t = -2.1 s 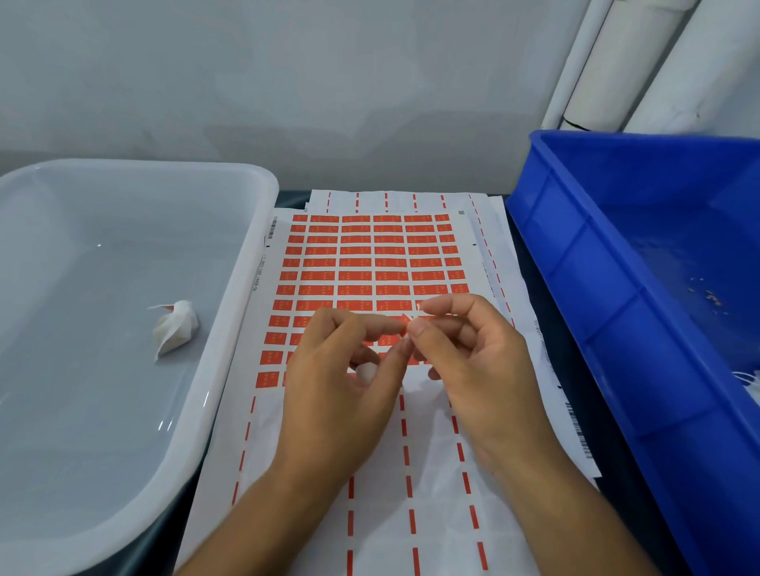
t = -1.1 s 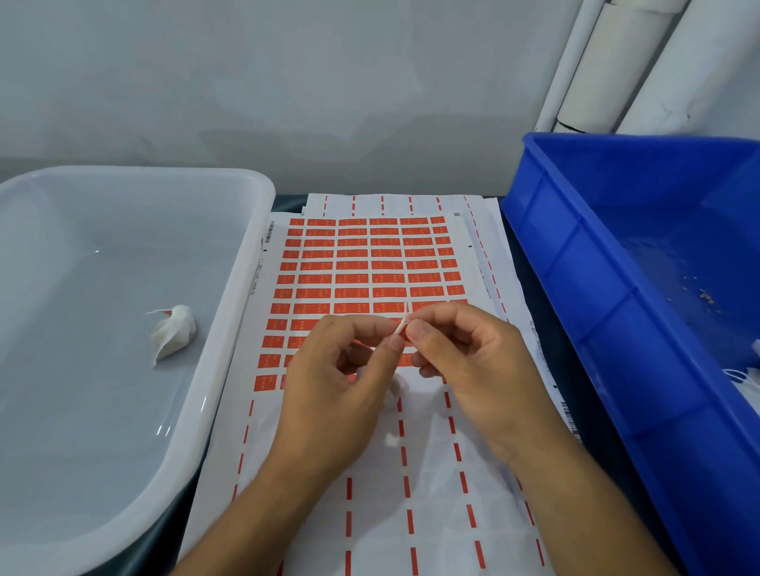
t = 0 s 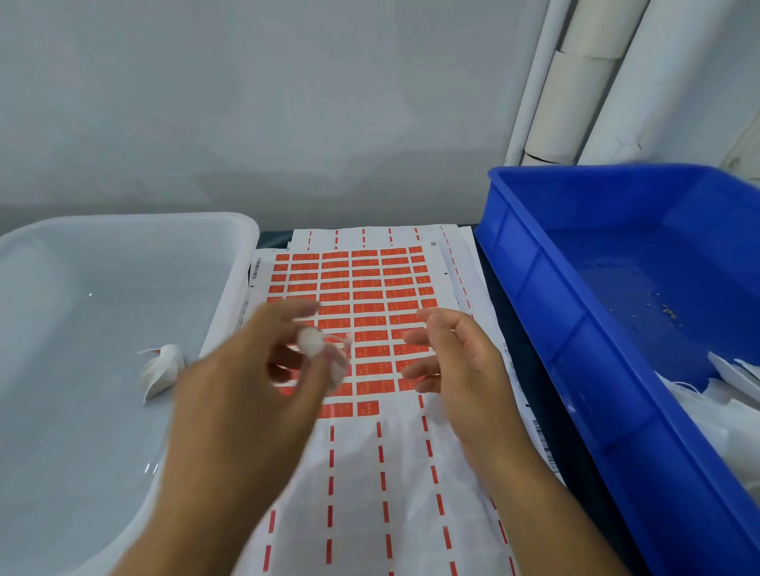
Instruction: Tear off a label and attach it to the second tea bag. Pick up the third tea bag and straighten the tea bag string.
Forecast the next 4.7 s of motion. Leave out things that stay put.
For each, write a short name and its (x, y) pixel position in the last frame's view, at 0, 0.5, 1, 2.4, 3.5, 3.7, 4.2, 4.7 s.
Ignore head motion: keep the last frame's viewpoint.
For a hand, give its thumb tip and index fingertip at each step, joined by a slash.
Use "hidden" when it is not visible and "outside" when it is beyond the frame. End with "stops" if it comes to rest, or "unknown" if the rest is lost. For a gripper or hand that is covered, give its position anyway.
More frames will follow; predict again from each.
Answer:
white tea bag with string: (321, 361) (222, 398) (105, 441) stops
white tea bag with string: hidden hidden hidden hidden (618, 295) (590, 269) (338, 354) (339, 364)
small red label: (336, 343) (243, 379) (139, 420) stops
right hand: (439, 313)/(419, 314) (438, 316)/(418, 324) (429, 320)/(423, 318) (661, 372)/(653, 382) (663, 249)/(656, 236) (584, 204)/(562, 207) (356, 317)/(336, 304) (381, 339)/(376, 344)

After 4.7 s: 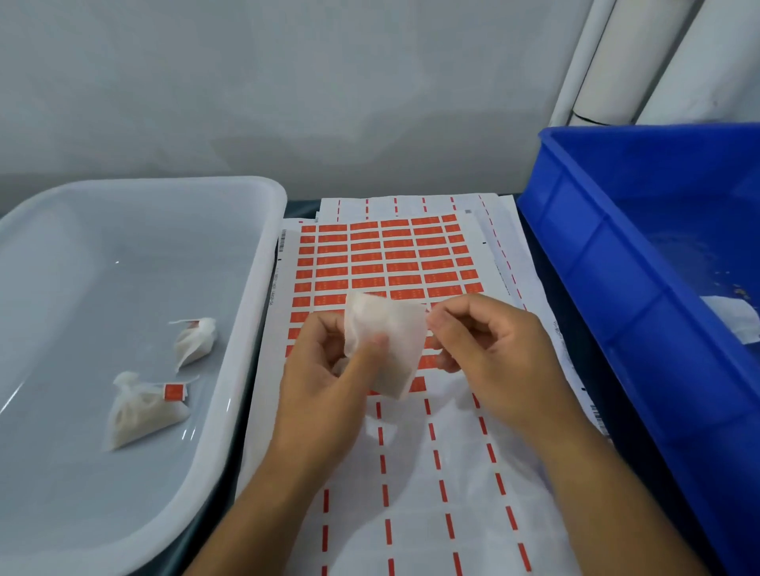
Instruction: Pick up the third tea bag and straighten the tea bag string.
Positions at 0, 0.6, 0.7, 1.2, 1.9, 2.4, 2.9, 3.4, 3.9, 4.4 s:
white tea bag with string: (387, 341) (394, 365) (401, 367) (416, 368) (386, 322) (367, 322) (392, 352) (392, 371) (391, 393) (372, 388)
left hand: (400, 342)/(372, 319) (433, 379)/(406, 321) (445, 386)/(421, 344) (444, 377)/(427, 366) (380, 324)/(422, 325) (366, 323)/(396, 329) (412, 357)/(396, 382) (406, 368)/(421, 392) (370, 345)/(395, 392) (357, 335)/(384, 366)
right hand: (433, 316)/(426, 321) (472, 294)/(476, 307) (482, 285)/(480, 298) (477, 282)/(459, 296) (379, 375)/(371, 382) (402, 337)/(393, 347) (405, 344)/(406, 370) (393, 360)/(389, 373) (381, 368)/(396, 360) (382, 377)/(366, 356)

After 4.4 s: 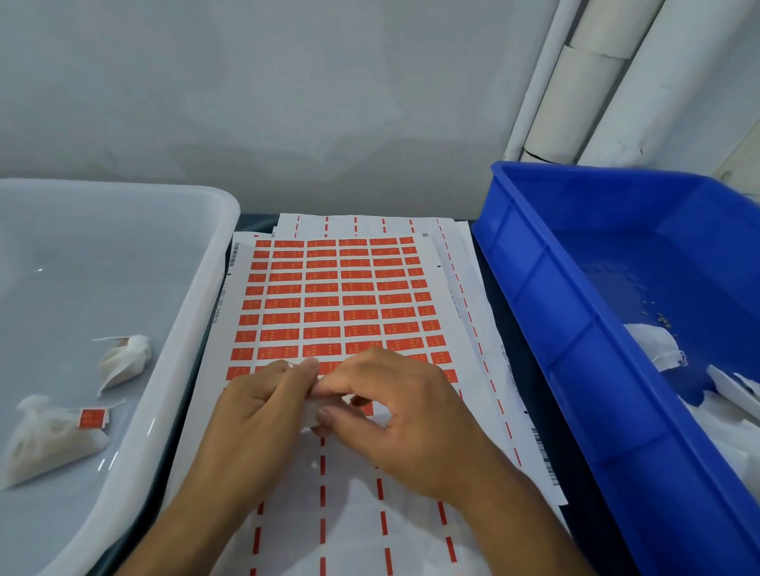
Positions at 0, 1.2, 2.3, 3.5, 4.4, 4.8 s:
white tea bag with string: (315, 414) (353, 385) (361, 398) (355, 394) (326, 397) (335, 408)
left hand: (303, 357)/(329, 391) (348, 380)/(369, 363) (339, 372)/(349, 366) (331, 363)/(337, 363) (261, 331)/(275, 343) (275, 338)/(296, 349)
right hand: (324, 403)/(309, 380) (355, 360)/(345, 356) (364, 347)/(336, 349) (351, 357)/(336, 351) (304, 394)/(310, 370) (320, 402)/(330, 359)

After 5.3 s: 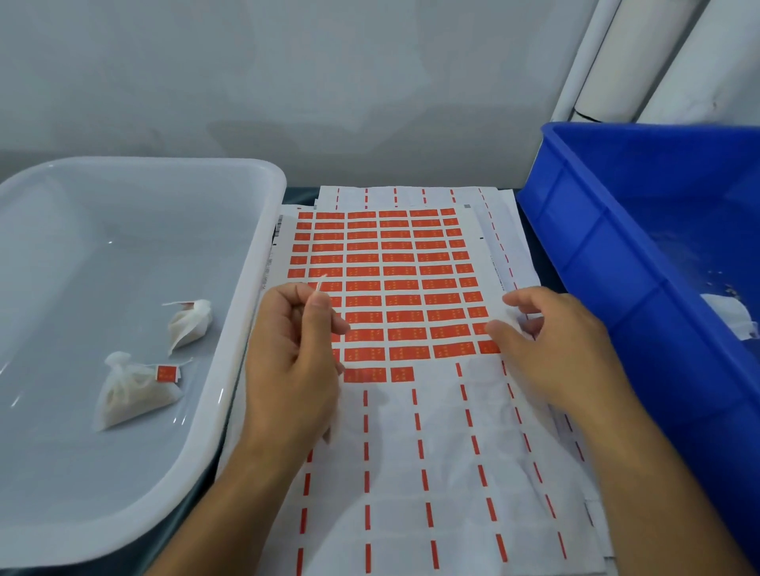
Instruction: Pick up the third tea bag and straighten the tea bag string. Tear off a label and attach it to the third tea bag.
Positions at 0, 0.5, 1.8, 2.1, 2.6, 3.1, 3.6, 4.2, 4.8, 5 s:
white tea bag with string: (330, 422) (356, 355) (385, 335) (383, 329) (440, 313) (448, 311) (430, 304) stops
white sheet of red labels: (389, 359) (391, 363) (424, 344) (427, 346) (432, 342) (439, 345) (449, 342) stops
left hand: (316, 292)/(329, 307) (331, 289)/(336, 288) (374, 361)/(331, 301) (369, 362)/(328, 299) (351, 330)/(320, 298) (362, 330)/(336, 306) (369, 331)/(362, 320) (383, 338)/(374, 321) stops
right hand: (486, 321)/(503, 294) (478, 334)/(505, 281) (395, 348)/(419, 310) (359, 351)/(381, 290) (423, 301)/(445, 297) (434, 299)/(455, 286) (370, 360)/(376, 325) (385, 351)/(383, 344) (376, 356)/(374, 344) (380, 352)/(379, 349)

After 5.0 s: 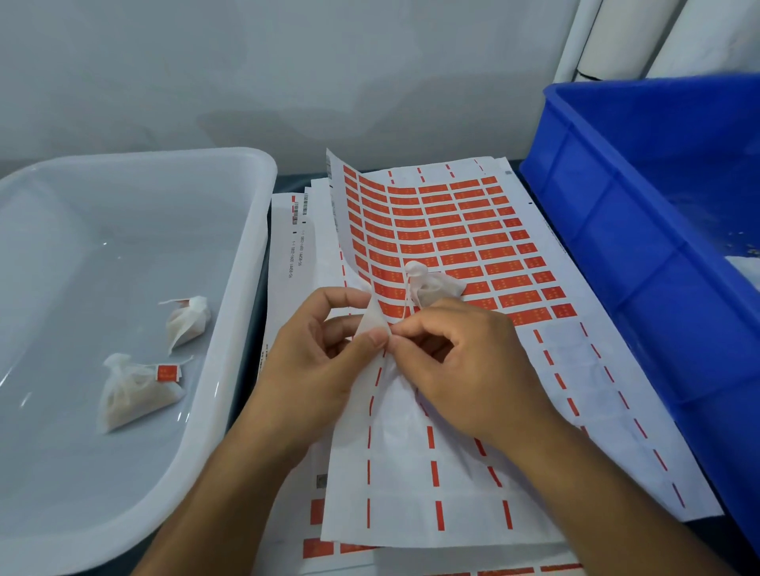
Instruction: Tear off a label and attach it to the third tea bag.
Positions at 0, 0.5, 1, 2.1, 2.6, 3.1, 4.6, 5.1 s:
white tea bag with string: (432, 285) (432, 285) (432, 285) (432, 285) (432, 285) (443, 285) (398, 399) (402, 383)
small red label: (391, 327) (392, 325) (390, 324) (428, 297) (465, 259) (466, 252) (399, 311) (409, 300)
white sheet of red labels: (456, 325) (454, 326) (454, 326) (442, 335) stops
left hand: (386, 328)/(374, 300) (383, 325)/(371, 302) (385, 323)/(370, 302) (377, 348)/(349, 281) (426, 280)/(397, 252) (403, 264)/(418, 287) (402, 310)/(393, 247) (429, 323)/(403, 259)
right hand: (384, 337)/(383, 334) (395, 320)/(392, 332) (392, 326)/(386, 330) (441, 278)/(442, 291) (477, 260)/(492, 252) (464, 259)/(493, 241) (413, 306)/(417, 270) (424, 291)/(421, 286)

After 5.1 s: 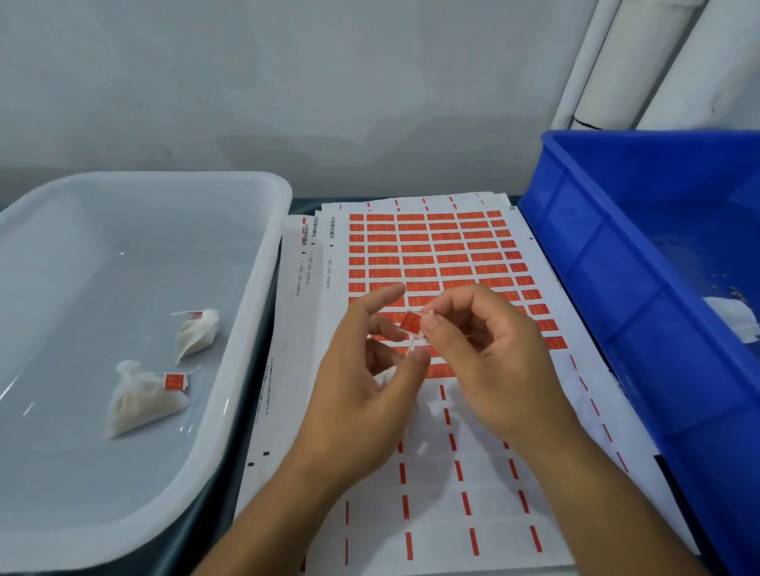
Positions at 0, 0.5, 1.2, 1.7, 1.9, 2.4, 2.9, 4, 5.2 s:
white tea bag with string: (407, 398) (379, 373) (371, 369) (396, 399) (405, 383) (406, 362) (424, 372) (422, 365) (418, 377)
small red label: (412, 323) (416, 312) (416, 319) (419, 317) (424, 313) (448, 263) (438, 320) (418, 335) (411, 345)
left hand: (430, 346)/(409, 285) (420, 332)/(412, 316) (400, 320)/(405, 310) (401, 322)/(410, 311) (386, 314)/(390, 303) (418, 339)/(399, 305) (435, 337)/(432, 334) (406, 341)/(412, 356) (401, 336)/(419, 354)
right hand: (427, 315)/(424, 311) (430, 311)/(441, 297) (429, 315)/(417, 294) (422, 323)/(417, 308) (428, 318)/(420, 308) (454, 266)/(442, 260) (446, 314)/(438, 302) (426, 341)/(427, 310) (417, 357)/(418, 354)

